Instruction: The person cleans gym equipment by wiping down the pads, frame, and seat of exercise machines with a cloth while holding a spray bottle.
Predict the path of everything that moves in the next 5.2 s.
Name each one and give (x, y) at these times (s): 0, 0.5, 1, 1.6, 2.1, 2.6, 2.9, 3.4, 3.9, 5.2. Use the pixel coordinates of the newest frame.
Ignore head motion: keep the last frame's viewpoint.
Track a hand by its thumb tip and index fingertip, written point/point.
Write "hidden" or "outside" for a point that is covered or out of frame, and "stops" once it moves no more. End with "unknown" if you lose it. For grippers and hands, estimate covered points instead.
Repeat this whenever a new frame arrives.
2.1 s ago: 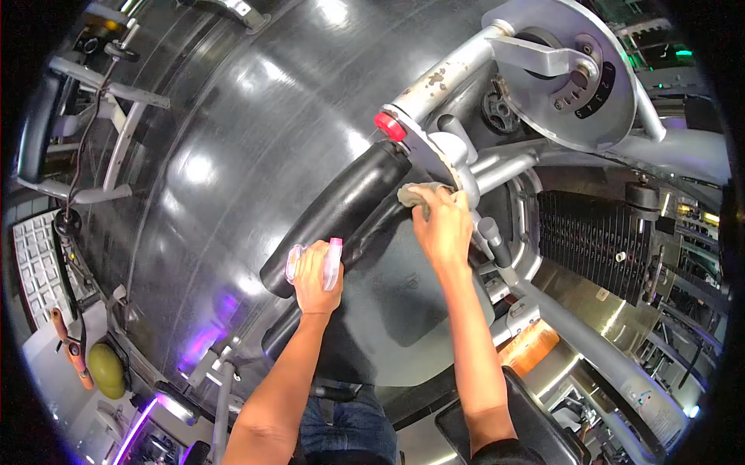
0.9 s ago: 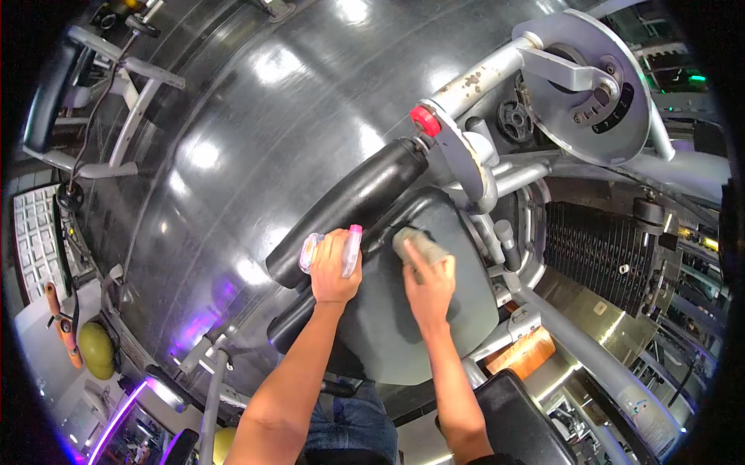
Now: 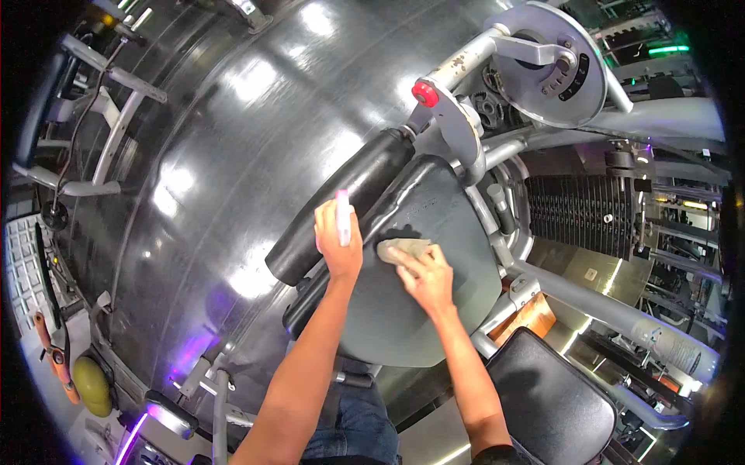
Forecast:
clear spray bottle with pink nozzle: (338, 226) (292, 284) (295, 281) (295, 282) (295, 281) (295, 281) (296, 286) (274, 310) stops
beige cleaning cloth: (403, 250) (381, 240) (383, 197) (371, 203) (406, 234) (381, 273) (399, 256) (380, 257) (330, 285) (323, 265)
left hand: (351, 208)/(344, 197) (316, 276)/(306, 261) (324, 273)/(312, 259) (325, 273)/(312, 258) (325, 274)/(313, 259) (322, 271)/(311, 256) (309, 274)/(307, 265) (281, 299)/(274, 291) (287, 295)/(279, 287) (283, 291)/(276, 289)
right hand: (401, 265)/(392, 247) (377, 255)/(367, 235) (381, 213)/(374, 201) (370, 218)/(361, 213) (410, 250)/(398, 231) (382, 286)/(372, 269) (391, 265)/(391, 246) (379, 270)/(369, 253) (339, 300)/(317, 290) (330, 270)/(322, 264)

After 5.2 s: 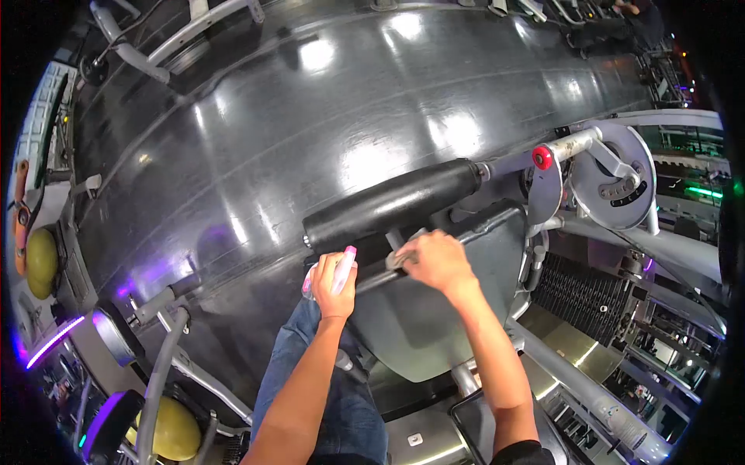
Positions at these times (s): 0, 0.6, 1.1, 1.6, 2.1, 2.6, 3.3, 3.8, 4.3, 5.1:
clear spray bottle with pink nozzle: (332, 276) (310, 299) (326, 339) stops
beige cleaning cloth: (406, 252) (358, 272) (392, 294) (427, 289) (390, 298) (353, 331) (351, 280) (356, 277) (376, 329) (365, 331)
left hand: (354, 261)/(347, 256) (320, 283)/(318, 281) (340, 327)/(333, 321) (335, 327)/(330, 324) (329, 325)/(324, 322) (328, 325)/(321, 322) (327, 325)/(317, 320) (328, 324)/(318, 321) (317, 325)/(310, 322) (328, 324)/(321, 318)
right hand: (412, 260)/(404, 251) (358, 278)/(354, 270) (382, 302)/(379, 287) (417, 294)/(421, 277) (392, 307)/(380, 300) (362, 337)/(344, 332) (329, 301)/(329, 293) (334, 287)/(333, 284) (361, 347)/(360, 340) (360, 341)/(355, 327)

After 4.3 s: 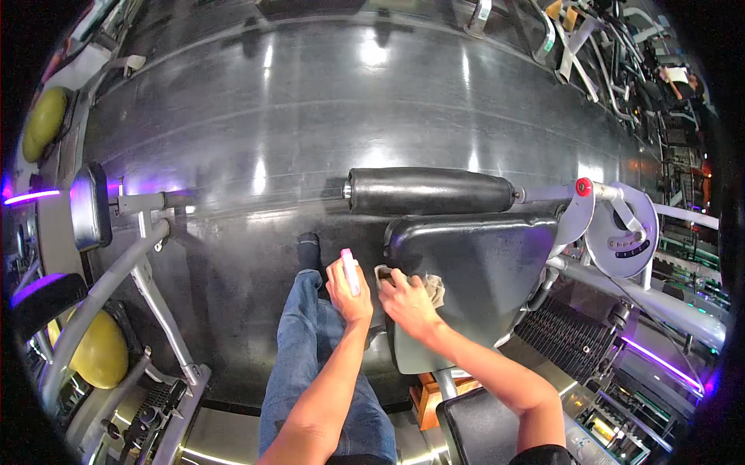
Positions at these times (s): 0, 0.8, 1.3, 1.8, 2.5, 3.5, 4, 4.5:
clear spray bottle with pink nozzle: (348, 276) (358, 273) (371, 261) (433, 299) (440, 313) (470, 310) (486, 303) (480, 302)
beige cleaning cloth: (413, 286) (412, 278) (478, 277) (459, 278) (485, 267) (539, 269) (532, 266) (525, 262)
left hand: (355, 261)/(346, 257) (369, 263)/(364, 253) (386, 247)/(381, 240) (455, 290)/(453, 290) (470, 309)/(460, 309) (498, 300)/(484, 303) (510, 296)/(499, 297) (501, 294)/(490, 300)
right hand: (391, 302)/(390, 294) (400, 290)/(406, 269) (471, 280)/(484, 266) (449, 292)/(456, 275) (476, 279)/(478, 267) (531, 273)/(540, 260) (526, 275)/(531, 264) (517, 271)/(524, 259)

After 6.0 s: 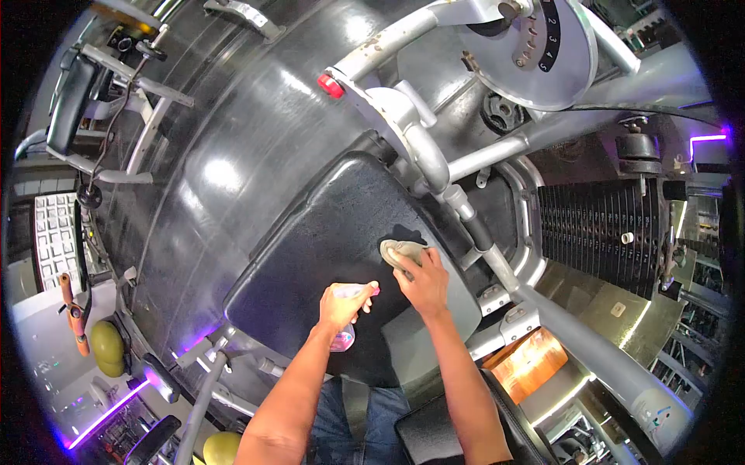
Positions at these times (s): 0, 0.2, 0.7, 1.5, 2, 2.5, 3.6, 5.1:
clear spray bottle with pink nozzle: (347, 314) (346, 315) (344, 317) (301, 352) (302, 350) (297, 352) (264, 382) (252, 357)
beige cleaning cloth: (404, 253) (437, 238) (397, 254) (388, 264) (371, 284) (331, 312) (346, 305) (277, 351)
left hand: (375, 282)/(371, 299) (375, 282)/(371, 296) (372, 283)/(373, 298) (319, 327)/(325, 339) (322, 326)/(327, 337) (323, 328)/(327, 336) (277, 374)/(275, 366) (246, 342)/(248, 342)
right hand: (398, 267)/(394, 247) (430, 249)/(427, 230) (393, 263)/(387, 246) (382, 264)/(389, 250) (371, 290)/(368, 271) (327, 319)/(321, 302) (344, 309)/(335, 295) (281, 359)/(262, 348)

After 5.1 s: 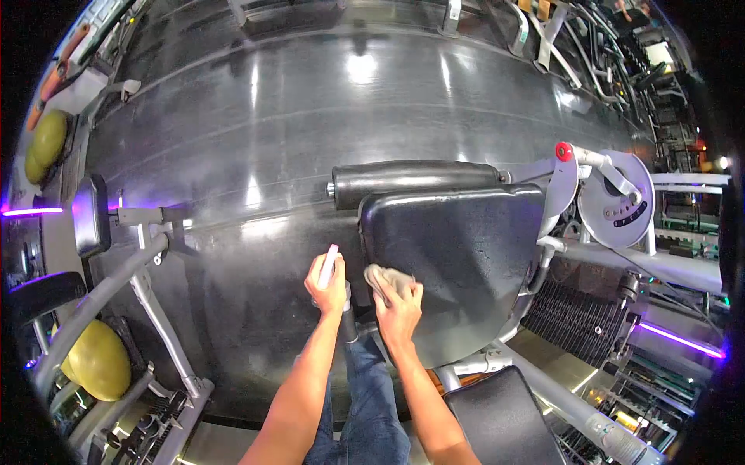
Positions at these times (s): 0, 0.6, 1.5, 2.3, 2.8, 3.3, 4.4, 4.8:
clear spray bottle with pink nozzle: (327, 273) (328, 276) (310, 292) (347, 328) (349, 327) (353, 328) (430, 333) (431, 332)
beige cleaning cloth: (390, 282) (392, 304) (411, 309) (408, 308) (418, 296) (477, 291) (467, 295) (517, 281)
left hand: (337, 251)/(335, 253) (339, 257)/(335, 255) (330, 277)/(321, 280) (372, 291)/(370, 307) (372, 289)/(368, 310) (375, 292)/(370, 310) (461, 324)/(452, 325) (459, 323)/(450, 323)
right hand: (376, 292)/(377, 270) (371, 305)/(367, 286) (406, 318)/(399, 304) (397, 319)/(402, 303) (404, 305)/(412, 290) (472, 294)/(479, 282) (461, 308)/(457, 298) (509, 291)/(513, 281)

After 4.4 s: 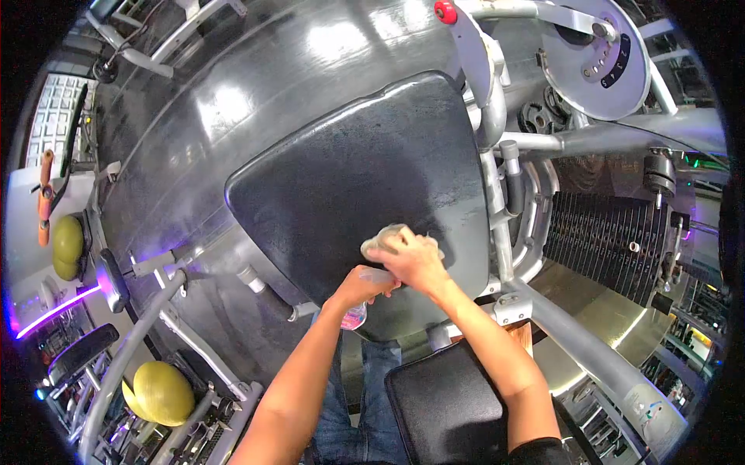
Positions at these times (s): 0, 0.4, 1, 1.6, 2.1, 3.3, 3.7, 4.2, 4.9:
clear spray bottle with pink nozzle: (361, 298) (363, 296) (368, 294) (392, 283) (394, 283) (393, 282) (390, 283) (343, 302) (306, 314)
beige cleaning cloth: (390, 243) (469, 205) (445, 219) (495, 216) (493, 202) (489, 242) (456, 232) (465, 243) (372, 275)
left hand: (398, 280)/(395, 283) (398, 280)/(394, 280) (398, 271)/(391, 278) (423, 260)/(417, 266) (422, 261)/(417, 263) (423, 261)/(416, 269) (423, 259)/(413, 266) (367, 283)/(360, 294) (310, 298)/(314, 299)
right hand: (389, 261)/(373, 251) (463, 221)/(459, 207) (447, 239)/(435, 229) (490, 217)/(493, 205) (493, 187)/(494, 181) (486, 255)/(483, 242) (452, 248)/(453, 230) (466, 249)/(467, 238) (366, 274)/(373, 264)

